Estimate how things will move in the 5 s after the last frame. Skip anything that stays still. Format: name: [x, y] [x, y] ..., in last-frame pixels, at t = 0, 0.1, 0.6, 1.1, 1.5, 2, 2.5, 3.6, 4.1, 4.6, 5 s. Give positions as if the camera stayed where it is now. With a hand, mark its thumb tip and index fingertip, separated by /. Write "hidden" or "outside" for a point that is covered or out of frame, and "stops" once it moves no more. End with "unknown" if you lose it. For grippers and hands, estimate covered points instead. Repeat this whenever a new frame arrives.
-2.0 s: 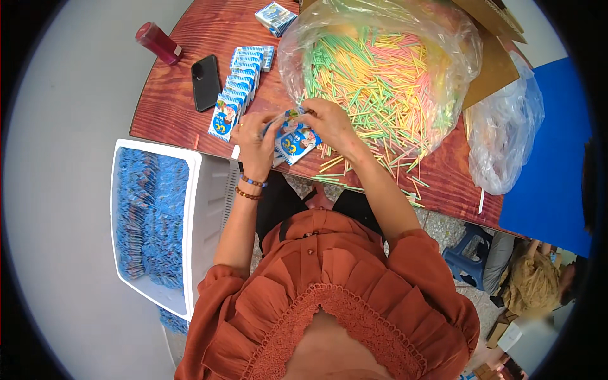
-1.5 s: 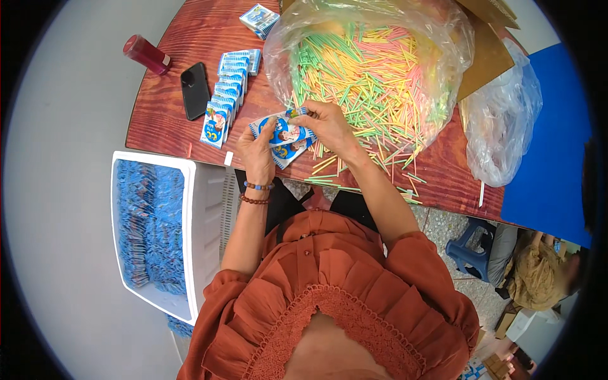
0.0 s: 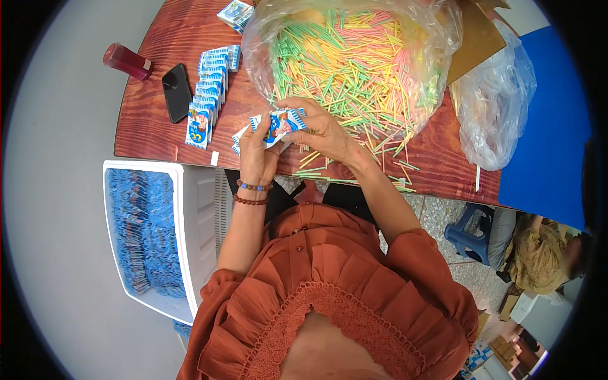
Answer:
blue and white candy packet: [280, 126] [281, 127] [276, 127] [275, 126] [275, 125] [277, 112] [275, 115] [252, 102] [193, 140] [187, 146] [195, 136]
bunch of pastel candy sticks: hidden hidden hidden hidden [364, 43] [364, 45] [314, 78] hidden hidden hidden hidden
left hand: [263, 116]/[273, 114] [264, 117]/[275, 115] [256, 119]/[268, 121] [257, 119]/[267, 120] [257, 119]/[267, 118] [262, 109]/[272, 114] [256, 111]/[269, 110] [237, 110]/[247, 98] [179, 151]/[190, 131] [175, 162]/[178, 146] [220, 146]/[211, 141]
right hand: [289, 142]/[280, 131] [290, 142]/[280, 133] [361, 71]/[362, 56] [358, 62]/[358, 50] [355, 52]/[362, 46] [364, 33]/[351, 37] [322, 66]/[307, 69] [291, 58]/[264, 47] [200, 142]/[201, 123] [192, 137]/[198, 131] [242, 90]/[248, 80]

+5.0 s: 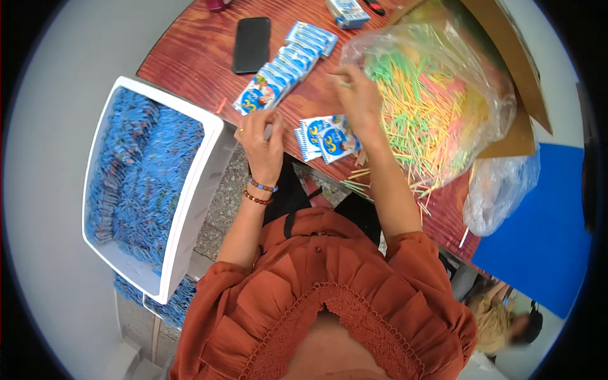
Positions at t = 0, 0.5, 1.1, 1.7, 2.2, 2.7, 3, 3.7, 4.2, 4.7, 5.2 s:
blue and white candy packet: [337, 141] [337, 134] [330, 115] [334, 123] [336, 126] [334, 126] [342, 125] [362, 121] stops
bunch of pastel candy sticks: hidden hidden hidden hidden hidden hidden [440, 113] [435, 111] [431, 122] [419, 120] hidden
left hand: [284, 121]/[275, 111] [326, 128]/[316, 122] [328, 111]/[326, 110] [324, 109]/[330, 113] [328, 112]/[335, 118] [327, 114]/[334, 119] [335, 114]/[340, 117] [351, 110]/[359, 117] [352, 111]/[363, 117] [351, 111]/[363, 117] [350, 108]/[366, 112]
right hand: [333, 81]/[339, 75] [392, 125]/[395, 118] [347, 116]/[344, 116] [361, 127]/[353, 127] [434, 124]/[436, 114] [430, 122]/[432, 113] [433, 117]/[435, 110] [444, 105]/[438, 101] [441, 116]/[440, 112] [425, 111]/[418, 108] [410, 116]/[397, 101]

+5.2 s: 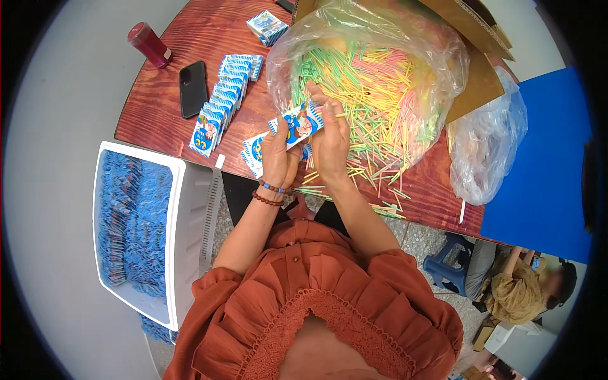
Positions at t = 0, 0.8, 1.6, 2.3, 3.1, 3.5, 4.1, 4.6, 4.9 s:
blue and white candy packet: [298, 123] [287, 123] [254, 129] [228, 137] [222, 135] [217, 131] hidden hidden hidden
stack of blue and white candy packets: [224, 103] [224, 103] [224, 103] [224, 103] [224, 103] [220, 105] [219, 111] [204, 137] [202, 137]
left hand: [278, 119]/[297, 116] [267, 121]/[283, 111] [237, 129]/[252, 121] [213, 134]/[222, 124] [208, 153]/[181, 147] [233, 136]/[195, 117] [234, 133]/[196, 118] [228, 139]/[184, 131] [225, 139]/[181, 130]
right hand: [328, 104]/[313, 96] [315, 91]/[301, 66] [261, 110]/[265, 88] [246, 124]/[247, 116] [232, 128]/[231, 123] [219, 92]/[224, 80] [222, 92]/[229, 86] [201, 125]/[199, 119] [204, 128]/[203, 118]

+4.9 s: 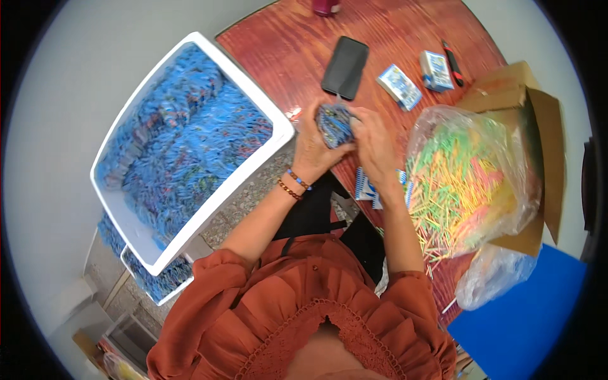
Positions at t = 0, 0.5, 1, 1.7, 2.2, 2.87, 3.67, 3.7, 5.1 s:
stack of blue and white candy packets: [335, 124] [354, 110] [347, 103] [167, 123] [164, 127] [171, 121] hidden hidden hidden
left hand: [352, 143]/[321, 101] [359, 125]/[327, 89] [355, 123]/[329, 86] [179, 134]/[156, 119] [180, 136]/[161, 134] [174, 133]/[166, 131] [372, 185]/[371, 166] [375, 184]/[373, 167] [393, 178]/[394, 177]
right hand: [355, 125]/[353, 110] [341, 119]/[355, 99] [340, 119]/[353, 95] [163, 134]/[173, 110] [164, 133]/[170, 106] [182, 132]/[179, 129] [398, 189]/[405, 180] [399, 188]/[406, 181] [411, 194]/[406, 190]

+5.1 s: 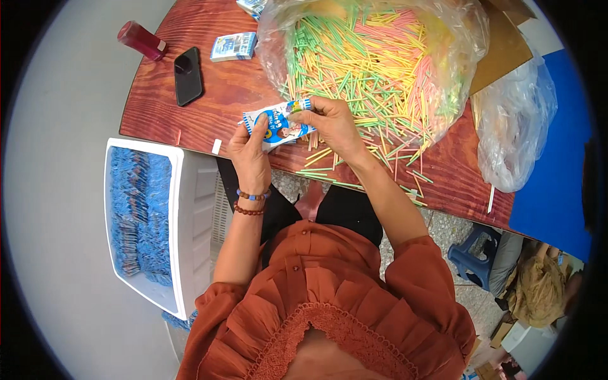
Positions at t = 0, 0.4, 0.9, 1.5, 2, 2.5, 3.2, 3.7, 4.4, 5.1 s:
blue and white candy packet: [280, 123] [286, 124] [302, 131] [296, 135] [295, 134] [294, 131] [302, 105] [308, 108] [319, 98] [302, 86]
bunch of pastel candy sticks: hidden hidden hidden hidden hidden [405, 50] [369, 67] [356, 85] [341, 81] hidden
left hand: [262, 119]/[266, 116] [261, 118]/[273, 120] [277, 118]/[291, 122] [271, 124]/[287, 127] [271, 125]/[284, 123] [270, 121]/[284, 120] [279, 101]/[295, 99] [285, 102]/[302, 102] [296, 94]/[310, 88] [291, 92]/[295, 83]
right hand: [295, 114]/[291, 116] [328, 112]/[323, 104] [309, 151]/[296, 136] [394, 73]/[396, 64] [395, 71]/[393, 62] [394, 54]/[399, 53] [381, 56]/[367, 51] [359, 79]/[349, 73] [347, 78]/[331, 59] [310, 85]/[306, 77]

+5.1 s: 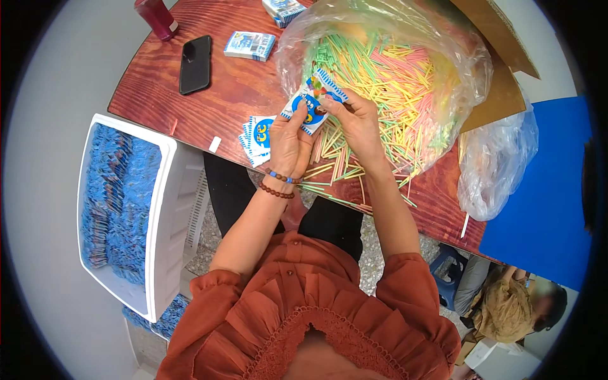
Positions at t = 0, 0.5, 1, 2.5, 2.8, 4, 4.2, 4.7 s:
blue and white candy packet: [314, 101] [278, 89] [245, 56] stops
blue and white candy packet: [266, 133] [266, 133] [281, 135] [295, 137] [286, 134] [304, 130] [322, 117] [319, 115]
bunch of pastel candy sticks: hidden hidden hidden hidden hidden [415, 99] [405, 89] [375, 98]
left hand: [302, 105]/[307, 96] [259, 98]/[266, 89] [266, 130]/[253, 121] [267, 124]/[277, 124] [260, 124]/[271, 123] [277, 121]/[287, 120] [294, 110]/[306, 114] [295, 108]/[307, 110]
right hand: [324, 101]/[320, 93] [292, 82]/[289, 81] [267, 41]/[269, 34] [393, 125]/[392, 125] [422, 136]/[419, 127] [411, 100]/[402, 95] [401, 85]/[381, 86] [369, 93]/[344, 84]

